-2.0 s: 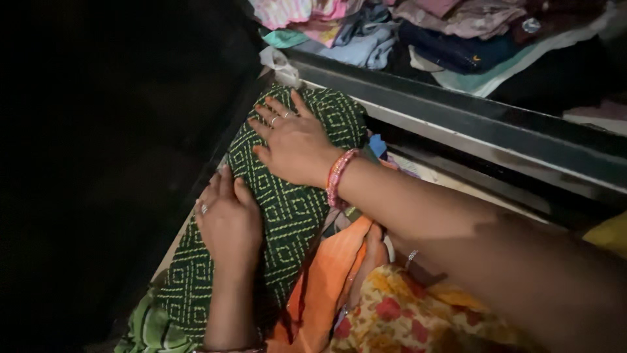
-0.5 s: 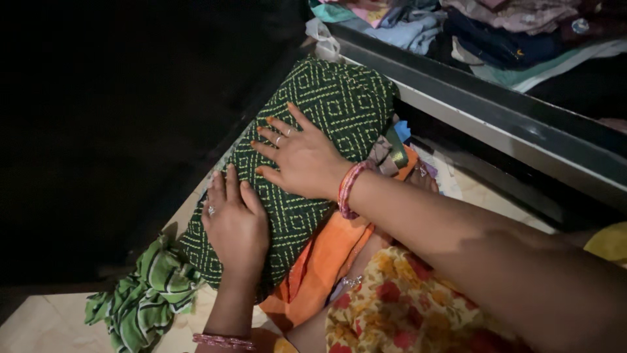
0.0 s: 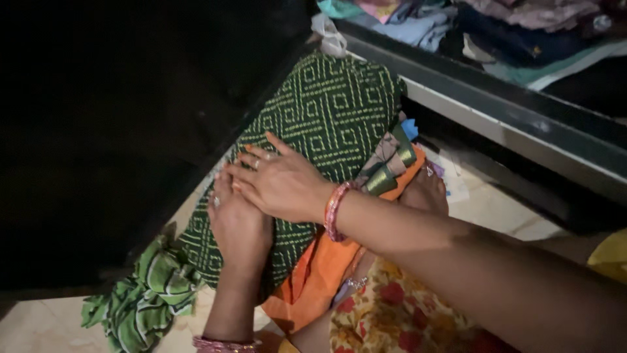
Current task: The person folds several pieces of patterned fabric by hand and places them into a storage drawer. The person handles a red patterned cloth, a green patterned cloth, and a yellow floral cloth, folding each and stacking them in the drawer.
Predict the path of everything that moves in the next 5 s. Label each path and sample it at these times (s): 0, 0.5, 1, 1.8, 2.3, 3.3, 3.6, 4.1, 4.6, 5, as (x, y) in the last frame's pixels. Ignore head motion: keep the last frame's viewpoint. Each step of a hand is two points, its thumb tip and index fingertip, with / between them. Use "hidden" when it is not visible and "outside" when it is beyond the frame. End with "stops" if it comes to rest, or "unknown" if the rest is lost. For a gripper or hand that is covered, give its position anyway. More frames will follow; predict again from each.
dark green diamond-patterned cloth: (294, 162) (298, 169) (299, 175) (309, 166) (294, 147) (278, 140) (278, 139) (279, 138) (272, 146) (278, 147)
left hand: (261, 191)/(238, 162) (232, 187)/(230, 166) (215, 189)/(209, 191) (292, 150)/(269, 133) (362, 177)/(309, 134) (289, 144)/(271, 126) (323, 170)/(287, 124) (297, 164)/(273, 137) (290, 178)/(270, 138) (266, 192)/(258, 154)
right hand: (240, 187)/(231, 167) (249, 182)/(251, 153) (248, 176)/(249, 149) (289, 125)/(289, 98) (298, 117)/(289, 100) (321, 142)/(294, 110) (339, 116)/(304, 101) (320, 124)/(280, 109) (319, 134)/(282, 128) (324, 127)/(282, 123)

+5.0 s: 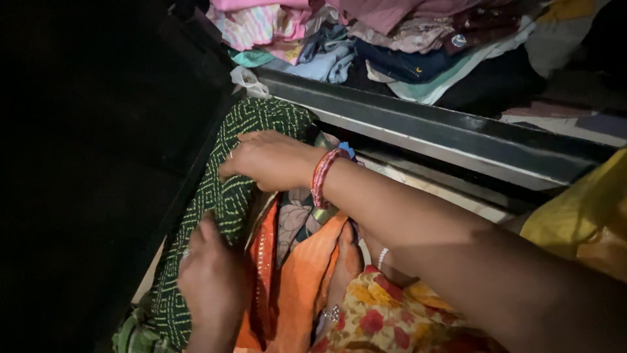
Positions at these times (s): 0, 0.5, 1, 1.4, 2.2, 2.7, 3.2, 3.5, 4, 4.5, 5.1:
dark green diamond-patterned cloth: (220, 201) (176, 189) (103, 171) (197, 191) (237, 201) (240, 201) (249, 200) (247, 207) (243, 209) (245, 208) (241, 202)
left hand: (219, 246)/(203, 212) (178, 285)/(147, 258) (179, 288)/(147, 265) (124, 263)/(96, 254) (185, 230)/(163, 228) (222, 196)/(208, 182) (244, 229)/(219, 207) (275, 288)/(221, 236) (218, 268)/(210, 238) (251, 279)/(219, 243) (239, 273)/(216, 234)
right hand: (260, 171)/(217, 178) (198, 138)/(194, 144) (88, 44)/(33, 39) (152, 102)/(111, 55) (235, 132)/(209, 117) (222, 192)/(219, 178) (236, 225)/(218, 198) (285, 278)/(221, 228) (256, 232)/(231, 224) (275, 253)/(227, 232) (262, 228)/(227, 225)

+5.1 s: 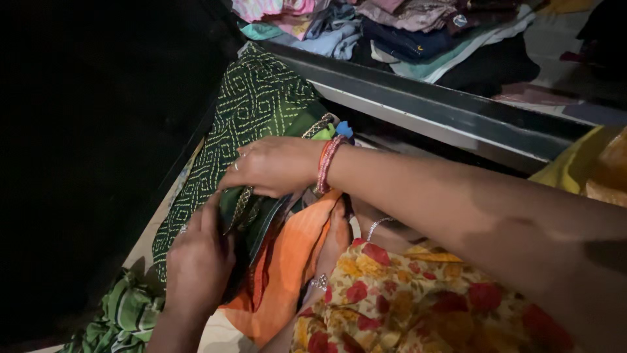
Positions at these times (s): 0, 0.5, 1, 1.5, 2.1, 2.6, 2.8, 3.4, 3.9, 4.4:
dark green diamond-patterned cloth: (240, 167) (244, 159) (237, 164) (229, 164) (229, 162) (231, 169) (224, 169) (230, 163) (239, 168) (262, 163)
left hand: (233, 234)/(213, 195) (226, 237)/(203, 194) (215, 233)/(195, 201) (204, 230)/(200, 184) (218, 243)/(212, 184) (206, 267)/(180, 214) (183, 262)/(167, 215) (213, 224)/(196, 207) (220, 180)/(214, 167) (212, 162)/(208, 157)
right hand: (258, 193)/(224, 187) (259, 229)/(211, 184) (254, 150)/(224, 146) (261, 154)/(230, 152) (287, 145)/(229, 139) (281, 152)/(220, 143) (251, 138)/(215, 135) (258, 185)/(215, 142) (224, 170)/(218, 155) (243, 179)/(227, 157)

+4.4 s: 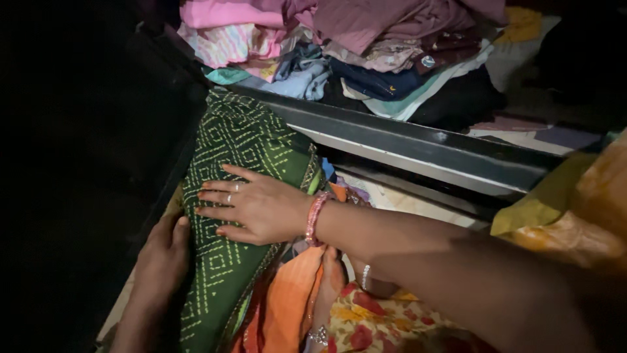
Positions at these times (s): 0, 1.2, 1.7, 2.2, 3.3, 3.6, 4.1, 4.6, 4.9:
dark green diamond-patterned cloth: (240, 211) (233, 238) (208, 254) (84, 214) (211, 234) (208, 226) (203, 226) (209, 219) (204, 215)
left hand: (185, 217)/(180, 210) (200, 247)/(175, 212) (164, 277)/(158, 266) outside (227, 297)/(219, 250) (212, 285)/(188, 258) (246, 282)/(244, 245) (257, 252)/(251, 255) (263, 255)/(255, 254)
right hand: (220, 235)/(200, 212) (225, 214)/(204, 189) (188, 165)/(187, 158) (81, 87)/(47, 71) (283, 202)/(244, 207) (277, 210)/(215, 217) (226, 223)/(193, 221) (221, 224)/(183, 221) (230, 209)/(176, 211)

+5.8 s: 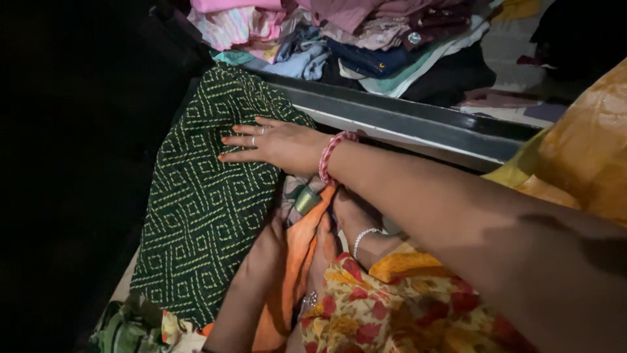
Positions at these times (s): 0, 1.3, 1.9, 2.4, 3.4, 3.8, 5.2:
dark green diamond-patterned cloth: (216, 191) (224, 183) (228, 185) (228, 187) (231, 201) (231, 199) (232, 196)
left hand: (286, 228)/(277, 207) (201, 146)/(172, 136) (195, 130)/(199, 145) (203, 140)/(200, 147) (172, 188)/(177, 197) (162, 207)/(171, 228) (162, 227)/(165, 241)
right hand: (277, 154)/(218, 158) (198, 137)/(193, 110) (190, 123)/(211, 119) (196, 136)/(193, 125) (191, 192)/(181, 183) (185, 210)/(173, 200) (182, 236)/(179, 225)

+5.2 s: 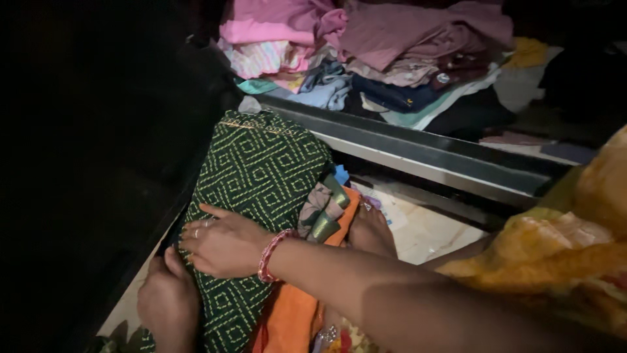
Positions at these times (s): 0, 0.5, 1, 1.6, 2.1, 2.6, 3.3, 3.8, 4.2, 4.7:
dark green diamond-patterned cloth: (245, 221) (242, 208) (250, 197) (258, 194) (254, 195) (244, 211) (243, 222) stops
left hand: (170, 252)/(170, 268) (185, 233)/(171, 246) (216, 201)/(196, 180) (249, 162)/(237, 137) (251, 158)/(245, 141) (226, 199)/(216, 183) (208, 236)/(189, 218) (187, 261)/(166, 251) (195, 256)/(169, 245) (215, 229)/(189, 215)
right hand: (195, 262)/(190, 250) (208, 232)/(199, 214) (223, 184)/(214, 161) (249, 155)/(242, 124) (252, 158)/(243, 130) (243, 200)/(222, 178) (211, 236)/(190, 210) (188, 262)/(181, 235) (198, 255)/(183, 231) (217, 221)/(197, 196)

